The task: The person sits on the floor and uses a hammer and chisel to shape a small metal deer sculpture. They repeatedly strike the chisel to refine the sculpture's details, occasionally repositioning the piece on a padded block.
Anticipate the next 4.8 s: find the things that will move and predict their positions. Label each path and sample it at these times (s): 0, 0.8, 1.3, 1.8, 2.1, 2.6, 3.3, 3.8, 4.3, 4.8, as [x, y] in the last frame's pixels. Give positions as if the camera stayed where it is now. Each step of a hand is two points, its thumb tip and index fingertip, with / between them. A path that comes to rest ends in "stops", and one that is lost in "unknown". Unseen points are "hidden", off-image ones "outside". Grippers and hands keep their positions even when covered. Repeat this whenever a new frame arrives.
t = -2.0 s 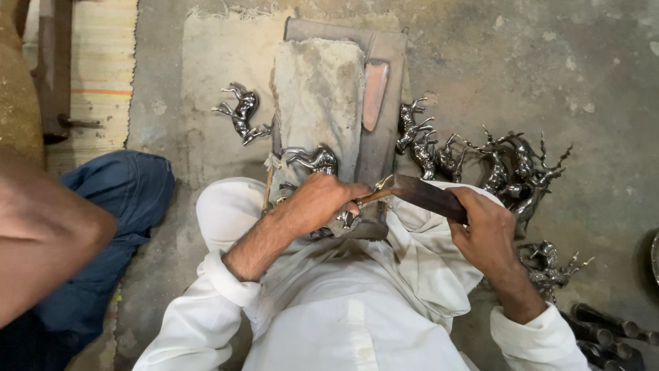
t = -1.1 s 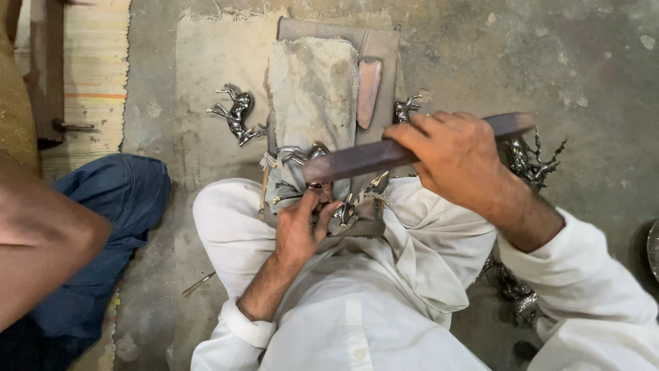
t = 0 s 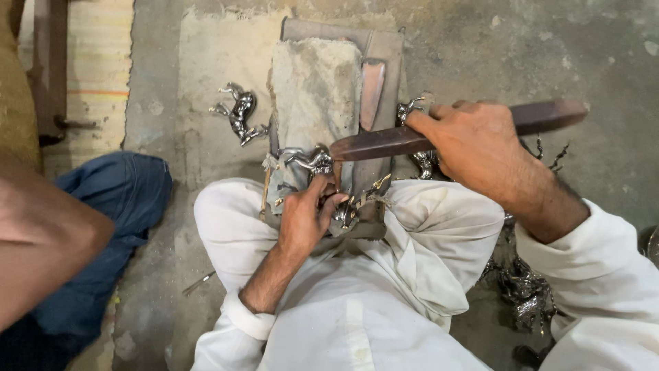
dark wooden mallet bar: [458, 131] [454, 136] [462, 156] [445, 191] [388, 276] stops
small chisel: [337, 177] [353, 182] [362, 189] [295, 156] [226, 147] [243, 161] [268, 181] [244, 217] [271, 219] [276, 211]
metal deer sculpture with gold-tipped antlers: [321, 169] [321, 169] [321, 169] [321, 169] [321, 169] [321, 169] [320, 178] stops
grey cloth strap: [271, 163] [271, 163] [271, 163] [271, 163] [271, 163] [274, 161] [281, 174] [261, 198] [299, 217] [314, 214]
left hand: [342, 196]/[331, 185] [351, 198]/[348, 179] [356, 206]/[358, 188] [311, 173]/[301, 163] [233, 149]/[242, 148] [279, 130]/[279, 117] [289, 181]/[282, 179] [256, 222]/[251, 223] [288, 217]/[281, 209] [280, 214]/[281, 201]
right hand: [445, 143]/[419, 120] [446, 160]/[455, 141] [449, 180]/[462, 162] [440, 221]/[445, 206] [414, 244]/[417, 228] [366, 200]/[366, 192] [376, 191]/[371, 189] [387, 183]/[373, 183] [379, 161]/[370, 183] [394, 192]/[393, 172]

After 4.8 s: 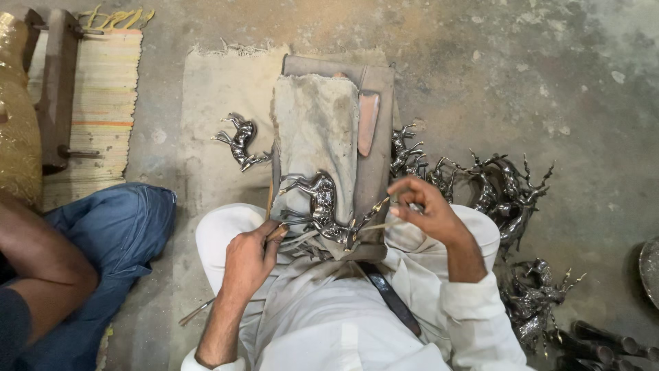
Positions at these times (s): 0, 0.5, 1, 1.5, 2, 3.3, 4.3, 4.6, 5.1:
small chisel: [275, 235] [274, 237] [304, 262] [292, 214] [280, 163] hidden hidden hidden hidden
metal deer sculpture with gold-tipped antlers: [323, 204] [322, 201] [327, 204] [326, 190] stops
grey cloth strap: [314, 237] [313, 216] [323, 238] [325, 207] [328, 174] [319, 176] stops
left hand: [279, 238]/[280, 225] [279, 241]/[281, 230] [316, 267]/[311, 259] [325, 301]/[329, 291] [302, 164]/[288, 155] [297, 137]/[299, 135] [291, 167]/[287, 162] [278, 158]/[278, 156] [278, 160]/[283, 151]
right hand: [391, 214]/[389, 194] [370, 205]/[372, 204] [360, 207]/[371, 182] [321, 252]/[320, 244] [360, 179]/[359, 175] [363, 190]/[361, 178] [361, 185]/[360, 181] stops

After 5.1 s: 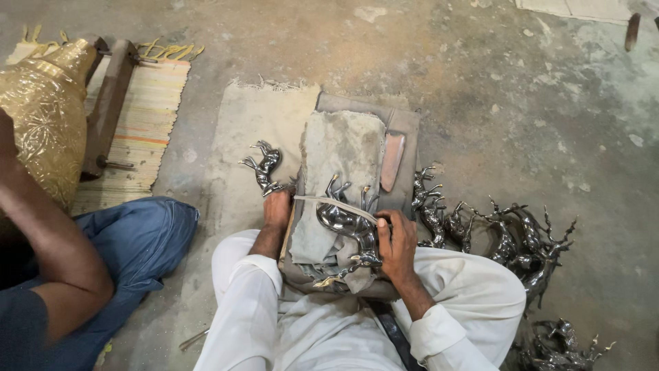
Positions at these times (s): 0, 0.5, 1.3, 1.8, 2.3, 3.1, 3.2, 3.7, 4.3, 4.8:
dark wooden mallet bar: [393, 332] [393, 332] [400, 339] [407, 340] [474, 287] [380, 122] [377, 125] [385, 140] [402, 120] [403, 146]
small chisel: hidden [287, 192] [287, 186] [301, 179] [313, 172] [318, 177] [317, 177] [321, 188] [319, 186] [307, 199]
grey cloth strap: [338, 204] [343, 207] [362, 212] stops
left hand: [298, 189]/[303, 181] [303, 187]/[296, 179] [309, 203]/[298, 182] [319, 191]/[309, 171] [330, 187]/[320, 172] [335, 190]/[319, 178] [335, 192]/[319, 181] [336, 200]/[320, 191] [335, 202]/[320, 190] [330, 205]/[314, 199]
right hand: [381, 217]/[379, 212] [378, 232]/[386, 215] [387, 310]/[397, 288] [379, 313]/[386, 297] [454, 274]/[449, 279] [388, 144]/[360, 118] [388, 148]/[362, 122] [397, 158]/[368, 131] [406, 135]/[385, 114] [409, 164]/[388, 138]

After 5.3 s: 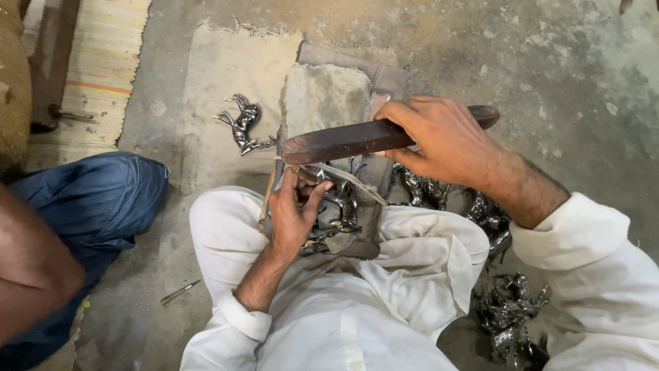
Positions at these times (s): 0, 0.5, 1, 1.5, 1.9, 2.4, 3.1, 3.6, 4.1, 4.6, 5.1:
dark wooden mallet bar: [391, 134] [415, 130] [405, 135] [423, 138] [419, 141] [413, 144] [398, 168] [377, 106] [381, 87] [373, 83] [396, 88]
small chisel: [307, 176] [306, 189] [308, 187] [308, 190] [311, 190] [319, 189] [279, 145] [294, 145] [291, 145] [278, 153] [301, 145]
left hand: [327, 184]/[309, 179] [329, 186]/[312, 181] [329, 186]/[313, 184] [330, 186]/[312, 186] [331, 187]/[317, 184] [337, 191]/[324, 186] [301, 161]/[292, 144] [311, 159]/[303, 142] [312, 160]/[301, 146] [304, 157]/[288, 150] [318, 162]/[304, 144]
right hand: [385, 154]/[381, 123] [394, 141]/[378, 124] [389, 144]/[374, 126] [396, 148]/[384, 131] [399, 152]/[382, 133] [409, 158]/[398, 133] [390, 194]/[397, 177] [376, 130]/[369, 97] [362, 112]/[344, 80] [360, 101]/[337, 81] [388, 109]/[366, 81]

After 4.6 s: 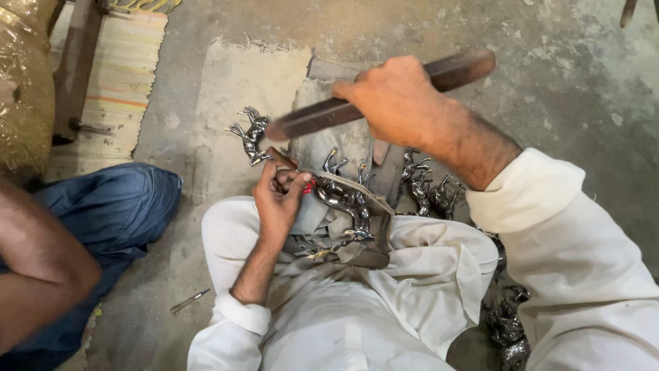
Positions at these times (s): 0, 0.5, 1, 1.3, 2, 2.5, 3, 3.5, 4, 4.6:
dark wooden mallet bar: [381, 97] [403, 102] [424, 130] [439, 151] [410, 123] [394, 111] [406, 115] [432, 137] [449, 145] [431, 144]
small chisel: [287, 164] [310, 156] [337, 165] [335, 173] [309, 166] [303, 174] [305, 168] [334, 168] [335, 175] [323, 174]
left hand: [313, 168]/[298, 161] [326, 173]/[313, 155] [331, 188]/[338, 167] [324, 189]/[332, 173] [322, 180]/[314, 165] [318, 184]/[304, 180] [320, 183]/[307, 175] [331, 188]/[333, 169] [327, 190]/[336, 168] [324, 191]/[323, 171]
right hand: [368, 114]/[346, 95] [395, 122]/[373, 95] [430, 153]/[420, 126] [437, 174]/[439, 145] [389, 136]/[373, 110] [373, 134]/[355, 105] [390, 129]/[367, 103] [429, 151]/[415, 121] [441, 169]/[447, 141] [431, 164]/[429, 131]

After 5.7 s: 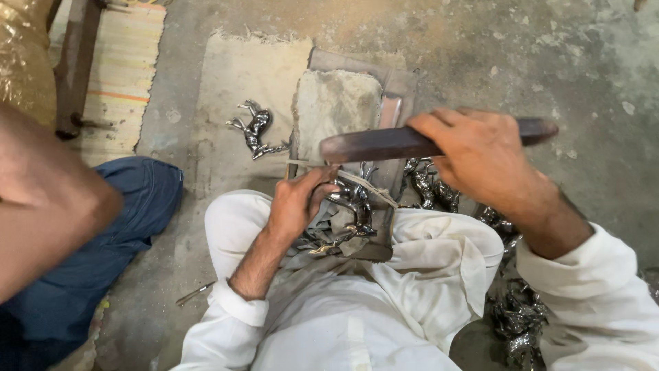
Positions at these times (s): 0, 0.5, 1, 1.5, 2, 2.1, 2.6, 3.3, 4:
dark wooden mallet bar: [439, 140] [447, 181] [419, 182] [422, 153] [419, 148] [430, 150] [435, 146] [467, 175] [458, 218]
small chisel: [332, 174] [348, 180] [313, 175] [322, 190] [317, 196] [313, 198] [322, 188] [349, 182] [356, 187]
left hand: [331, 187]/[331, 173] [332, 190]/[346, 175] [331, 190]/[321, 182] [331, 193]/[328, 183] [335, 194]/[323, 187] [332, 194]/[322, 181] [340, 189]/[329, 184] [329, 196]/[353, 180] [335, 194]/[352, 185]
right hand: [437, 151]/[411, 127] [445, 190]/[440, 159] [418, 198]/[419, 175] [418, 157]/[395, 141] [405, 162]/[388, 135] [410, 157]/[393, 140] [418, 151]/[404, 137] [460, 182]/[445, 159] [449, 228]/[448, 201]

